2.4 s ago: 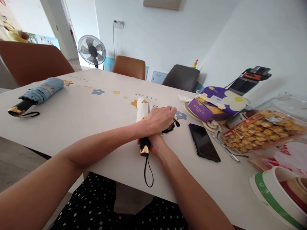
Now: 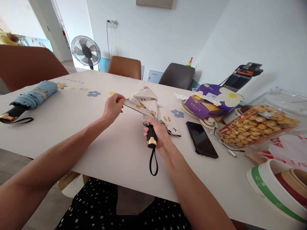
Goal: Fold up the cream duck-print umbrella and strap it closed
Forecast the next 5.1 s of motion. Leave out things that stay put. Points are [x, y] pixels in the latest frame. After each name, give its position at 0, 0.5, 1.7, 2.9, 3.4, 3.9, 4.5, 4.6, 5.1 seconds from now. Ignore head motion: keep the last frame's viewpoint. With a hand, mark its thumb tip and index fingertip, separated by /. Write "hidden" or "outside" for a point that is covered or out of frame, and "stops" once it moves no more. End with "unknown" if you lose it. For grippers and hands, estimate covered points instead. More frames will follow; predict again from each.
left hand: [123, 100]/[125, 100] [123, 106]/[127, 106] [140, 120]/[142, 107] [137, 121]/[137, 120] [136, 119]/[135, 119] [134, 120]/[133, 120] [133, 114]/[133, 111] [133, 112]/[132, 110] [124, 104]/[125, 102]

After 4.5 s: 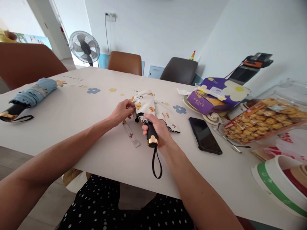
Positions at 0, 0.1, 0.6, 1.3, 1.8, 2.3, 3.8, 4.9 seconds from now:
cream duck-print folding umbrella: [148, 112] [148, 113] [147, 112] [141, 114] [137, 118] [139, 117] [138, 116] [147, 117]
left hand: [134, 110]/[134, 108] [134, 109]/[133, 106] [125, 100]/[125, 98] [124, 95]/[124, 99] [123, 94]/[119, 99] [118, 92]/[112, 94] [139, 97]/[141, 104] [141, 104]/[139, 98]
right hand: [144, 114]/[146, 119] [144, 115]/[145, 120] [144, 115]/[146, 121] [138, 122]/[142, 126] [133, 128]/[139, 130] [134, 126]/[139, 129] [133, 127]/[136, 125] [139, 120]/[141, 122]

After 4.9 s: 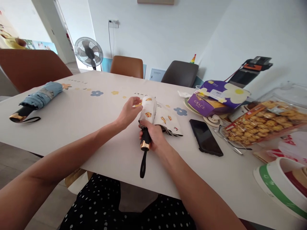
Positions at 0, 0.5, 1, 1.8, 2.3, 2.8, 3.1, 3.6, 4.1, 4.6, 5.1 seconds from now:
cream duck-print folding umbrella: [148, 118] [145, 117] [146, 116] [147, 117] [145, 118] [144, 118] [144, 118] [148, 115] [148, 115] [142, 116] [143, 117]
left hand: [142, 106]/[141, 100] [175, 133]/[179, 129] [179, 126]/[180, 128] [123, 113]/[124, 111] unknown

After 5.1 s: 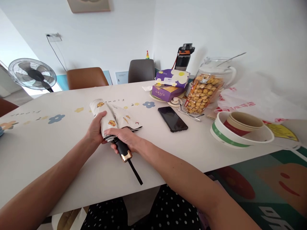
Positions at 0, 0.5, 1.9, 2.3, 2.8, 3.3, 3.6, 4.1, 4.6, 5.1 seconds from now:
left hand: [107, 112]/[112, 116] [117, 116]/[116, 110] [135, 117]/[135, 121] [133, 115]/[132, 120] [130, 112]/[131, 113] [131, 112]/[131, 113] [128, 111]/[129, 111] [121, 109]/[120, 109] [105, 111]/[103, 111] [98, 112]/[97, 113]
right hand: [103, 132]/[107, 136] [107, 131]/[113, 133] [112, 130]/[113, 132] [110, 131]/[113, 132] [108, 134]/[112, 133] [107, 135]/[112, 134] [106, 137]/[112, 134] [104, 135]/[112, 133] [107, 134]/[113, 133] [106, 135]/[112, 133]

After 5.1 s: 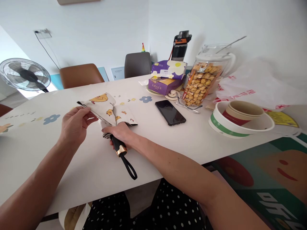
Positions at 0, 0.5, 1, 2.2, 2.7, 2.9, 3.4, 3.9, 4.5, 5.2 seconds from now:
left hand: [92, 109]/[90, 110] [90, 109]/[88, 110] [89, 109]/[88, 110] [91, 113]/[92, 110] [92, 112]/[93, 112] [83, 107]/[82, 105] [90, 114]/[90, 112] [85, 115]/[85, 109] [88, 117]/[87, 114] [96, 128]/[97, 125]
right hand: [102, 132]/[108, 130] [102, 131]/[109, 131] [102, 131]/[109, 131] [103, 132]/[109, 131] [103, 134]/[109, 134] [103, 133]/[110, 131] [102, 132]/[110, 131] [103, 131]/[110, 131] [100, 126]/[109, 130] [100, 127]/[109, 130]

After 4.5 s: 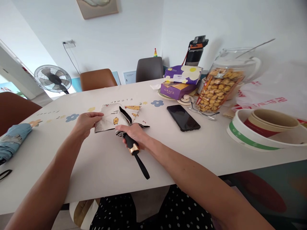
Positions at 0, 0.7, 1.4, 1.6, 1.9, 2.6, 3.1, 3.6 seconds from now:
left hand: [104, 118]/[103, 115] [110, 128]/[111, 126] [114, 127]/[115, 127] [117, 129]/[117, 126] [118, 131]/[117, 126] [116, 130]/[116, 127] stops

